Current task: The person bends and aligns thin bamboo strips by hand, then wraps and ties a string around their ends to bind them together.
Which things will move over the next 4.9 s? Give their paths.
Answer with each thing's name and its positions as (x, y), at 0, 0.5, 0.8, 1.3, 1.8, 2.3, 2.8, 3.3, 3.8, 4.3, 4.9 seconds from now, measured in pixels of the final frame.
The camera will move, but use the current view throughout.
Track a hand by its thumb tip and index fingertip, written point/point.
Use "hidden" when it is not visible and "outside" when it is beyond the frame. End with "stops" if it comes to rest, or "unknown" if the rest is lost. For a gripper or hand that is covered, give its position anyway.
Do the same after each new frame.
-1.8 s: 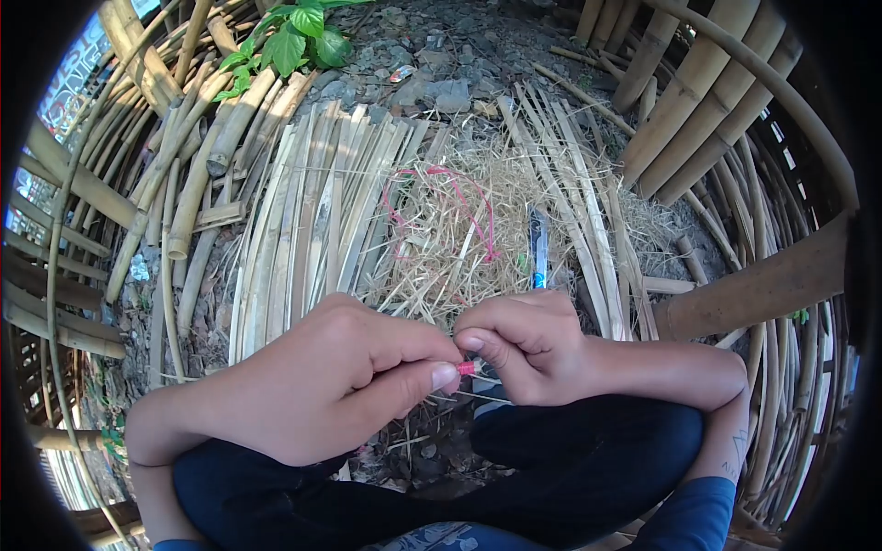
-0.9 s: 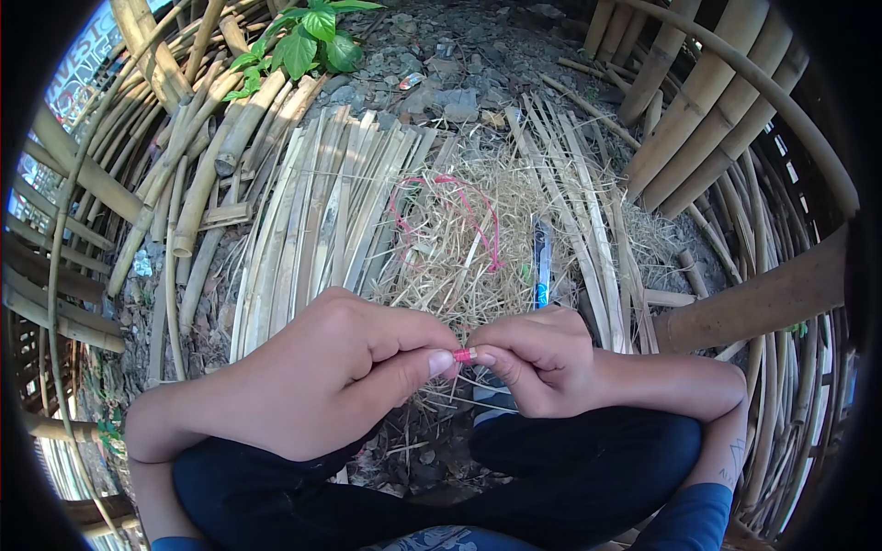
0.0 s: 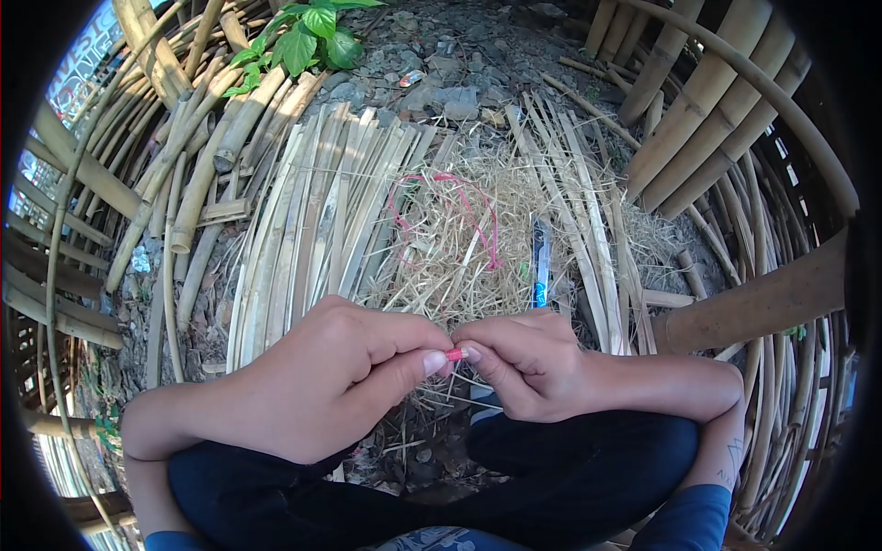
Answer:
bundle of thin bamboo strips: (463, 354) (445, 339) (441, 314) (453, 271) (444, 291) (466, 242) (447, 245) (450, 275) (445, 284) (458, 293) (464, 298)
pink binding string: (453, 355) (452, 336) (452, 310) (463, 266) (464, 286) (483, 233) (490, 210) (541, 207) (542, 209) (562, 237) (561, 244)
left hand: (435, 363)/(442, 369) (430, 343)/(438, 348) (431, 321)/(442, 328) (448, 281)/(458, 278) (430, 298)/(458, 285) (457, 248)/(466, 229) (460, 226)/(460, 217) (436, 288)/(431, 281) (437, 288)/(425, 284) (447, 300)/(441, 291) (456, 302)/(442, 265)
right hand: (466, 356)/(457, 346) (464, 384)/(463, 368) (453, 389)/(458, 372) (459, 338)/(467, 329) (452, 356)/(453, 340) (432, 296)/(435, 306) (434, 256)/(435, 285) (476, 259)/(480, 278) (484, 271)/(472, 279) (492, 258)/(474, 266) (467, 277)/(450, 259)

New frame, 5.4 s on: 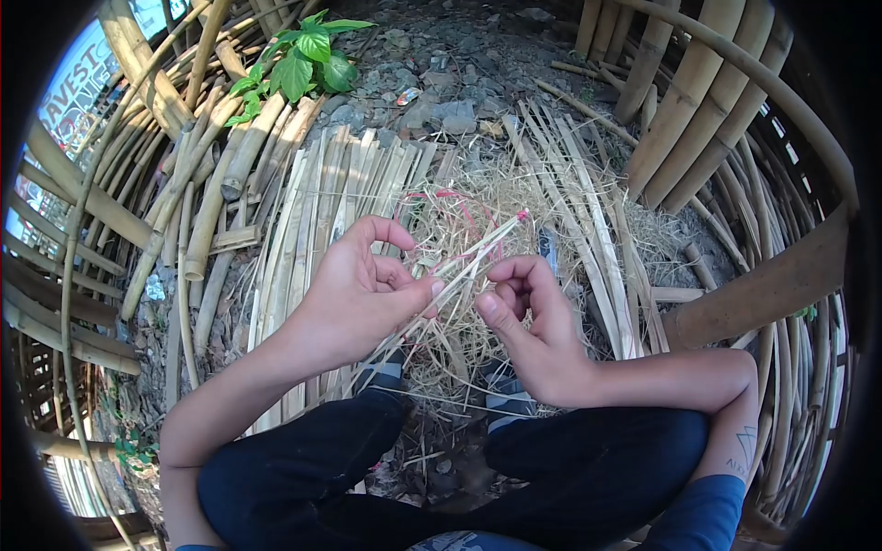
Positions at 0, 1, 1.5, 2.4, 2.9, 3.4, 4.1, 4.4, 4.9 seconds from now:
bundle of thin bamboo strips: (441, 289) (475, 293) (442, 289) (449, 295) (474, 312) (502, 305) (466, 283) (431, 268) (459, 286)
pink binding string: (520, 218) (535, 256) (531, 227) (543, 243) (525, 279) (532, 294) (607, 232) (580, 239) (627, 244)
left hand: (436, 282)/(409, 246) (461, 298)/(427, 278) (455, 300)/(448, 285) (428, 326)/(427, 326) (485, 331)/(483, 327) (507, 314)/(512, 307) (468, 295)/(473, 289) (422, 281)/(442, 276) (432, 297)/(451, 296)
right hand: (483, 289)/(481, 281) (444, 340)/(452, 341) (459, 302)/(457, 319) (656, 171)/(641, 198) (630, 182)/(618, 221) (658, 186)/(635, 225) (762, 167)/(746, 178) (803, 204)/(794, 197) (837, 211)/(837, 220)

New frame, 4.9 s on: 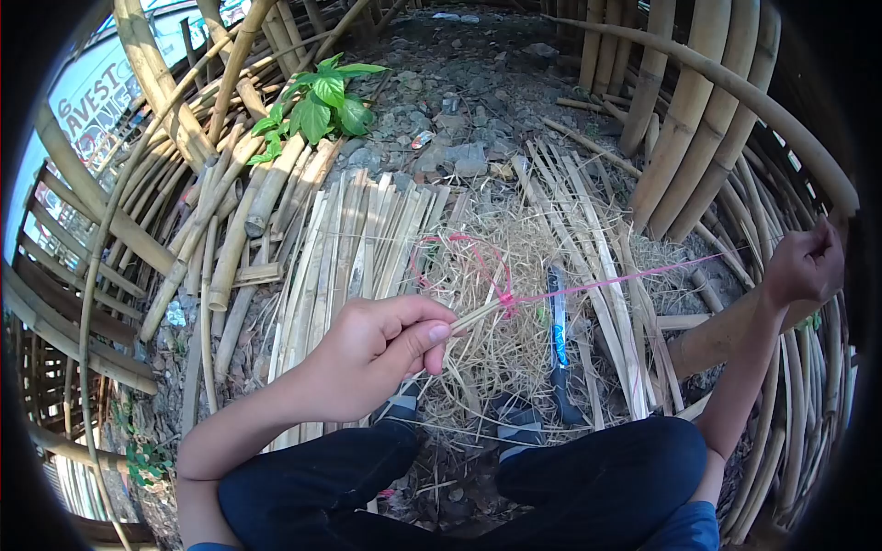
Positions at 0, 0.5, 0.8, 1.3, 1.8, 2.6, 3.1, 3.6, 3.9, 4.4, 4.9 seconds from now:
bundle of thin bamboo strips: (462, 322) (464, 315) (440, 324) (460, 306) (467, 307) (463, 312) (476, 331) (485, 349) (489, 344) (480, 321) (478, 323)
pink binding string: (606, 281) (511, 291) (497, 287) (566, 221) (578, 226) (590, 220) (588, 245) (590, 281) (585, 282) (568, 260) (567, 258)
left hand: (438, 332)/(455, 330) (459, 332)/(456, 328) (439, 345)/(439, 332) (437, 345)/(440, 343) (437, 348)/(432, 352) (431, 351)/(426, 358) (428, 364)/(429, 376) (436, 381)/(436, 393) (440, 379)/(440, 394) (433, 363)/(436, 377) (433, 361)/(439, 373)
right hand: (823, 217)/(825, 225) (536, 305)/(535, 253) (517, 276)/(509, 302) (588, 203)/(580, 225) (606, 199)/(597, 215) (632, 180)/(624, 197) (601, 182)/(592, 197) (577, 204)/(566, 218) (531, 243)/(519, 256) (496, 278)/(488, 298) (491, 286)/(483, 297)

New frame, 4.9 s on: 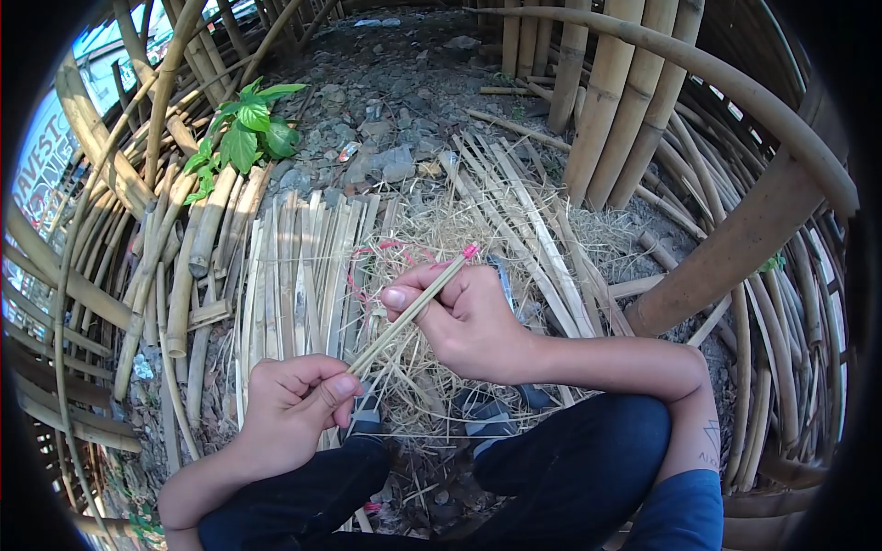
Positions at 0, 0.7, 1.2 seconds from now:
bundle of thin bamboo strips: (389, 333) (353, 333) (318, 293)
pink binding string: (469, 252) (415, 275) (344, 305)
left hand: (349, 379)/(361, 389) (324, 373)/(331, 379) (315, 300)/(351, 284)
right hand: (390, 295)/(389, 307) (420, 300)/(429, 296) (408, 379)/(400, 368)

